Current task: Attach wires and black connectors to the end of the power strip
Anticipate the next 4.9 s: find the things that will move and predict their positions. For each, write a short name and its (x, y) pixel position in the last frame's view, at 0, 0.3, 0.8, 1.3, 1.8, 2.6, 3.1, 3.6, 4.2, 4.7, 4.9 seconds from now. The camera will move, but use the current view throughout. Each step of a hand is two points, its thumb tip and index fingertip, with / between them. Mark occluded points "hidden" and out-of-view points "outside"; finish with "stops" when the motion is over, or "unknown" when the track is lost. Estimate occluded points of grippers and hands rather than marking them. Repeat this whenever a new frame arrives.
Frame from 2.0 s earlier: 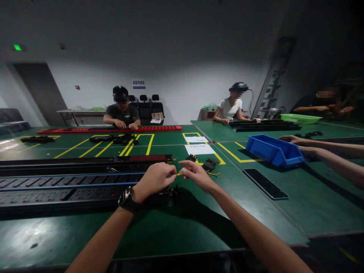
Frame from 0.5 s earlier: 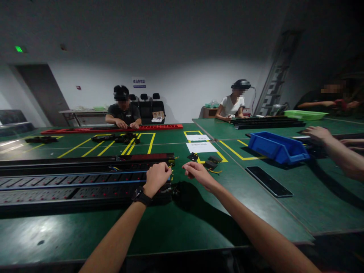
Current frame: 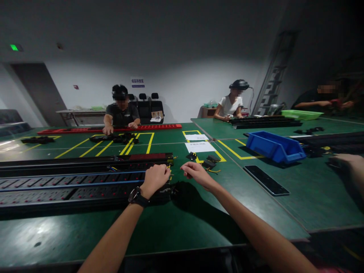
flat black end plate: (208, 164) (208, 164) (208, 164) (208, 164) (206, 163) (187, 167) (178, 174) (174, 179) (173, 180) stops
right hand: (181, 167)/(182, 171) (181, 168)/(183, 172) (191, 159)/(191, 161) (215, 158)/(215, 159) (210, 160)/(210, 159) (191, 167)/(191, 164) (183, 175)/(181, 173) (178, 176)/(176, 180) (178, 172)/(172, 174) (179, 169)/(176, 174) (181, 177)/(179, 177)

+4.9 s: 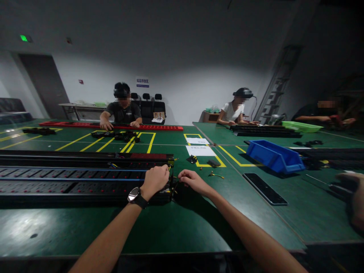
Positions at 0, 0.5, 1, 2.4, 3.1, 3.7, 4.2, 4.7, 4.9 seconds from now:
right hand: (181, 179)/(179, 179) (179, 191)/(171, 189) (179, 189)/(172, 191) (198, 172)/(199, 168) (195, 173)/(194, 173) (195, 174)/(194, 173) (191, 175)/(191, 175) (189, 178)/(190, 178) (188, 179)/(188, 178)

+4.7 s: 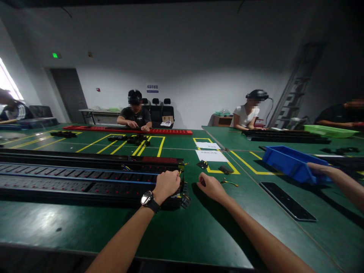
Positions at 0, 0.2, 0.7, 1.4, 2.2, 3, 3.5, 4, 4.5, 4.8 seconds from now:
left hand: (177, 176)/(176, 179) (177, 176)/(176, 179) (177, 176)/(177, 179) (177, 176)/(177, 179) (177, 176)/(177, 179) (177, 176)/(177, 179) (181, 175)/(181, 176) (187, 180)/(188, 180) (176, 167)/(175, 168) (177, 167)/(176, 168)
right hand: (200, 184)/(201, 184) (199, 185)/(199, 184) (199, 186)/(197, 184) (200, 185)/(197, 185) (199, 185)/(197, 185) (200, 185)/(197, 185) (193, 178)/(195, 177) (190, 180)/(192, 177) (196, 178)/(196, 176) (195, 179)/(195, 177)

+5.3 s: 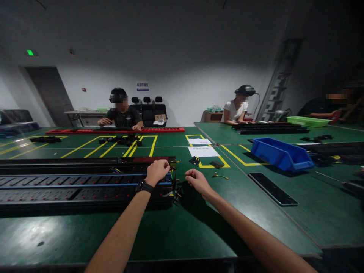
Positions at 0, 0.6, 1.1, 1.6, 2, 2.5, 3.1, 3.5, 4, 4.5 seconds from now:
right hand: (186, 178)/(186, 176) (185, 179)/(184, 177) (185, 180)/(184, 178) (185, 180)/(183, 179) (185, 181)/(183, 179) (184, 181)/(183, 180) (184, 183)/(182, 181) stops

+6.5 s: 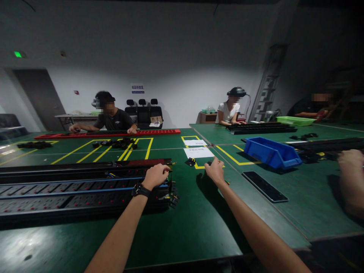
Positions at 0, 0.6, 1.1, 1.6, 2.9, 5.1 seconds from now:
flat black end plate: (209, 165) (197, 172) (185, 178) (184, 174) (170, 175) (169, 174)
short yellow-green wire: (226, 182) (226, 182) (226, 182) (226, 182) (226, 182) (216, 172)
right hand: (207, 164)/(213, 158) (200, 168)/(200, 166) (192, 171)/(193, 173) (188, 172)/(186, 170) (179, 180)/(168, 170) (216, 171)/(216, 171)

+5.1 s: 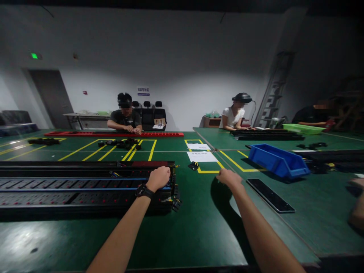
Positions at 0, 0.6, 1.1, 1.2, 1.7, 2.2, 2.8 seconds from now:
short yellow-green wire: (219, 177) (200, 170) (197, 174) (196, 175) (196, 177) (194, 173) (178, 167)
right hand: (220, 176)/(219, 175) (202, 171)/(199, 167) (200, 177)/(194, 174) (199, 177)/(193, 176) (199, 179)/(192, 177) (196, 174)/(193, 174) (183, 170)/(181, 168)

